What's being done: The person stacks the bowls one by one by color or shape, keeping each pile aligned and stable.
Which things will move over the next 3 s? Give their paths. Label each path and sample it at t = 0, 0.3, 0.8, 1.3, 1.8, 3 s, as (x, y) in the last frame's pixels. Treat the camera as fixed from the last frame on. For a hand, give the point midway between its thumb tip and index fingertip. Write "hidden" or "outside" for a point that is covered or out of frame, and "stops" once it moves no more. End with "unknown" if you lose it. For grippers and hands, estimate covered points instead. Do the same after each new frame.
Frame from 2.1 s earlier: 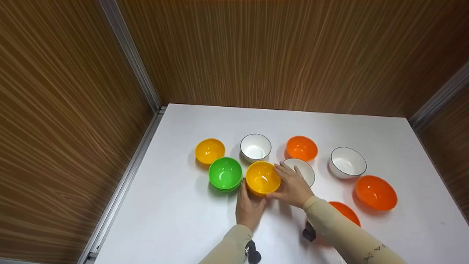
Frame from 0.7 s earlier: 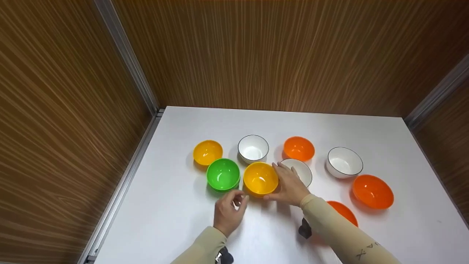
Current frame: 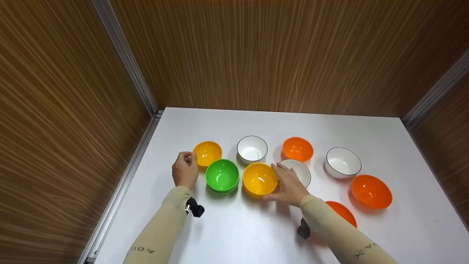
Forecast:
yellow bowl: (207, 154) (207, 154) (207, 154) (207, 153) (206, 154) (222, 140)
left hand: (198, 152) (195, 155) (196, 158) (201, 159) (200, 160) (212, 142)

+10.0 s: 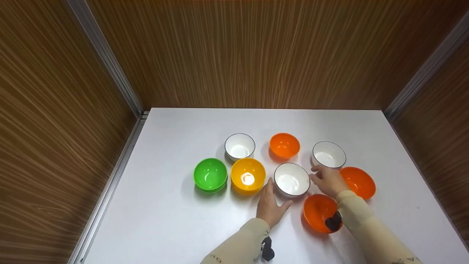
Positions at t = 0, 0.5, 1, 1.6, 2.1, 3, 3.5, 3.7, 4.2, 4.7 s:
white bowl with dark rim: (328, 156) (328, 156) (328, 156) (327, 155) (327, 156) (326, 155) (327, 155) (326, 155) (324, 147) (313, 146)
right hand: (313, 171) (327, 157) (338, 145) (336, 149) (333, 153) (331, 153) (331, 153) (331, 153) (328, 145) (317, 144)

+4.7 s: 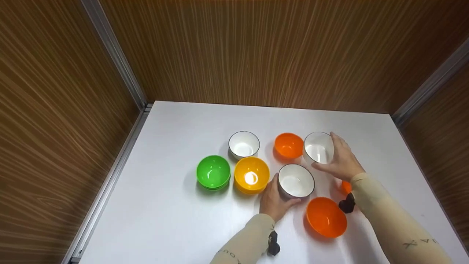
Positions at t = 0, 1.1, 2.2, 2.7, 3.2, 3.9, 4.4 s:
white bowl with dark rim: (320, 148) (301, 166) (294, 177) stops
right hand: (324, 146) (305, 166) (298, 175) (299, 177) (300, 177) (299, 163) (280, 139)

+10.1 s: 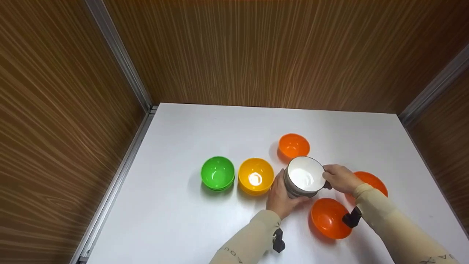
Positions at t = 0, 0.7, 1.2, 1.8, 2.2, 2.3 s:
left hand: (299, 181) (299, 181) (299, 180) (296, 186) (302, 200) (306, 206)
right hand: (325, 175) (323, 177) (321, 177) (333, 171) (347, 185) (352, 192)

